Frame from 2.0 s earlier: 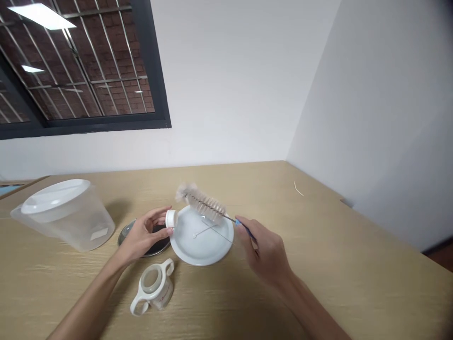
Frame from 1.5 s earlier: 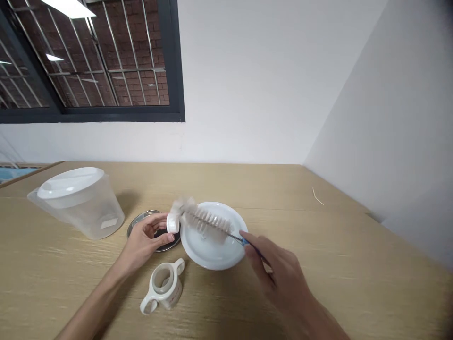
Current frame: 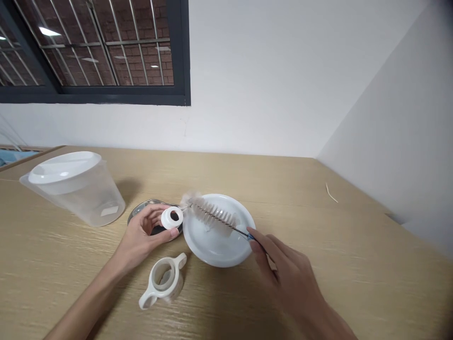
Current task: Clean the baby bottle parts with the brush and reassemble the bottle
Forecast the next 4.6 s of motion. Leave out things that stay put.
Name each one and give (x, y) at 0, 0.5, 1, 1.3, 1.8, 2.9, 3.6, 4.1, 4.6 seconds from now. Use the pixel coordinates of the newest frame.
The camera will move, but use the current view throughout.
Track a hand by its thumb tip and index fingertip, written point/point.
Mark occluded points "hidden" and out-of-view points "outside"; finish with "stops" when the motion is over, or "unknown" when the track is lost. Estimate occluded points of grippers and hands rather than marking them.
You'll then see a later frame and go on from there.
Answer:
large bottle brush with blue handle: (229, 225) (232, 223) (233, 222) (230, 225) (229, 226) (238, 223) (232, 224) (230, 228) (237, 229)
left hand: (178, 229)/(173, 210) (179, 231)/(171, 213) (181, 232)/(170, 211) (179, 229)/(174, 210) (166, 218)/(172, 204) (175, 226)/(175, 207) (174, 227)/(176, 214) (174, 228)/(177, 213) (170, 220)/(179, 219)
right hand: (256, 246)/(249, 230) (259, 244)/(251, 229) (260, 245)/(254, 230) (259, 246)/(251, 231) (256, 246)/(249, 231) (267, 246)/(259, 230) (259, 246)/(252, 228) (258, 247)/(251, 231) (264, 249)/(256, 234)

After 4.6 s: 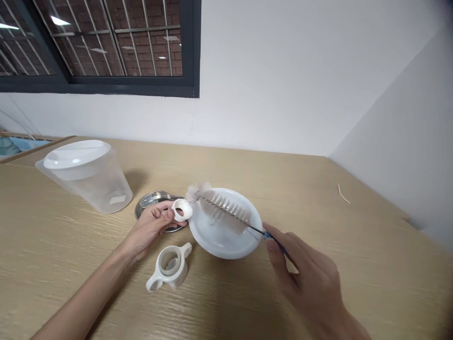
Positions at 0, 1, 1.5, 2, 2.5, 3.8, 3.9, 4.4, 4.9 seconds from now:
white bottle collar ring: (182, 210) (181, 213) (181, 214) (179, 205) (180, 206) (178, 205) (178, 204) (177, 203) (145, 185)
left hand: (177, 210)/(185, 210) (175, 204)/(184, 218) (174, 205)/(185, 216) (178, 211)/(178, 194) (183, 218)/(174, 198) (179, 210)/(181, 198) (178, 209)/(180, 198) (178, 207)/(182, 200) (149, 188)/(146, 177)
right hand: (271, 244)/(264, 228) (264, 243)/(258, 225) (265, 240)/(258, 224) (265, 237)/(260, 223) (267, 238)/(261, 224) (264, 237)/(258, 222) (269, 235)/(262, 222) (269, 238)/(263, 224) (273, 238)/(265, 224)

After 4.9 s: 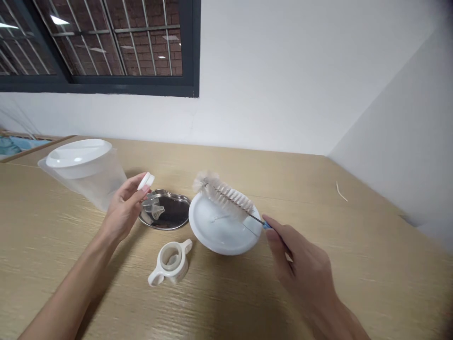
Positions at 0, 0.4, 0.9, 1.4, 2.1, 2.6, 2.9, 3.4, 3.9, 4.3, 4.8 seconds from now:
large bottle brush with blue handle: (244, 210) (247, 209) (247, 208) (247, 210) (250, 209) (276, 189) (294, 185) (271, 215) (262, 208) stops
white bottle collar ring: (147, 182) (152, 190) (167, 201) (167, 202) (163, 202) stops
clear bottle straw with round top: (219, 216) (219, 216) (219, 216) (219, 216) (219, 216) (219, 216) (219, 216) (215, 210) (215, 207) (210, 200) (202, 203)
thin wire straw brush: (243, 225) (243, 225) (243, 225) (243, 225) (243, 225) (243, 225) (243, 225) (243, 225) (243, 225) (243, 221) (264, 217)
left hand: (150, 185)/(147, 175) (160, 194)/(147, 182) (169, 205)/(168, 194) (168, 203)/(168, 193) (168, 204)/(164, 194) (165, 192)/(162, 202) (212, 191)/(206, 196) (255, 215)/(242, 206) (252, 209)/(236, 204) (231, 195)/(218, 191) (219, 208)/(209, 198)
right hand: (271, 232)/(264, 219) (273, 231)/(266, 218) (274, 232)/(268, 217) (278, 232)/(272, 217) (280, 230)/(274, 215) (308, 214)/(293, 207) (320, 208)/(306, 204) (286, 228)/(281, 229) (261, 228)/(264, 233) (263, 232)/(257, 237) (291, 215)/(283, 214)

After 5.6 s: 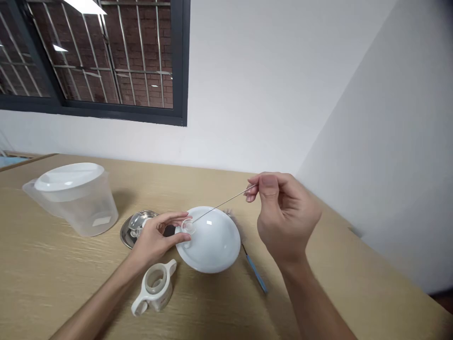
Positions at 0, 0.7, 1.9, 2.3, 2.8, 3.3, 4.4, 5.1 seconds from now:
clear bottle straw with round top: (188, 229) (186, 233) (188, 235) (188, 236) (188, 237) (186, 234) (204, 224) (204, 231)
thin wire straw brush: (222, 204) (211, 210) (212, 210) (211, 210) (204, 216) (202, 216) (217, 203) (212, 206)
left hand: (191, 235)/(188, 214) (189, 241)/(187, 222) (191, 244)/(190, 224) (191, 246)/(189, 225) (191, 246)/(186, 222) (189, 244)/(183, 217) (215, 218)/(208, 200) (212, 219)/(205, 211)
right hand: (265, 175)/(250, 184) (237, 183)/(229, 190) (233, 186)/(225, 196) (233, 185)/(224, 195) (216, 197)/(210, 206) (215, 199)/(211, 209) (223, 181)/(220, 192) (216, 187)/(214, 198)

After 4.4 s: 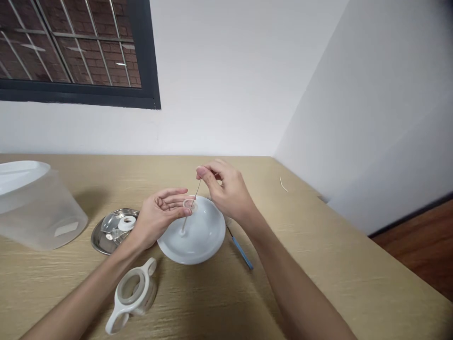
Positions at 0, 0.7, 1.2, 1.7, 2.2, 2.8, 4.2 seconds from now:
clear bottle straw with round top: (186, 216) (186, 222) (189, 223) (195, 222) (191, 223) (179, 212) (190, 220)
thin wire straw brush: (196, 193) (190, 196) (207, 192) (222, 186) (200, 197) (179, 216) (196, 198)
left hand: (194, 209)/(187, 190) (192, 211)/(184, 203) (196, 225)/(189, 214) (199, 230)/(194, 209) (198, 219)/(190, 200) (181, 199)/(180, 186) (198, 229)/(182, 218)
right hand: (199, 168)/(197, 180) (192, 175)/(192, 188) (239, 144)/(231, 160) (256, 138)/(244, 157) (212, 163)/(208, 179) (183, 184)/(181, 194) (211, 164)/(202, 178)

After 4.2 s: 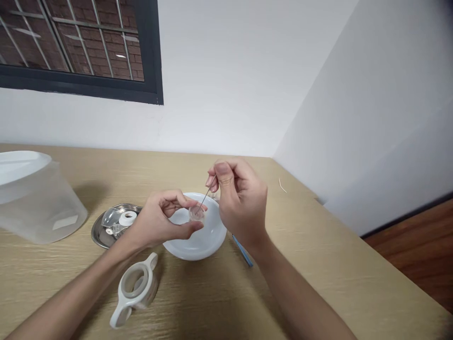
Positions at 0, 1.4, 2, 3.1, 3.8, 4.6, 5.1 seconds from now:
clear bottle straw with round top: (196, 216) (197, 228) (194, 228) (191, 214) (194, 215) (193, 223) (196, 221)
thin wire straw brush: (206, 195) (215, 198) (199, 203) (196, 200) (206, 197) (241, 185) (232, 190)
left hand: (204, 226)/(188, 214) (208, 229)/(201, 201) (202, 221)/(194, 194) (193, 211)/(190, 193) (198, 227)/(183, 213) (197, 234)/(186, 221) (199, 234)/(189, 220)
right hand: (222, 161)/(212, 175) (237, 161)/(226, 176) (199, 176)/(196, 190) (199, 178)/(195, 193) (220, 167)/(210, 183) (299, 138)/(280, 157) (275, 147)/(259, 164)

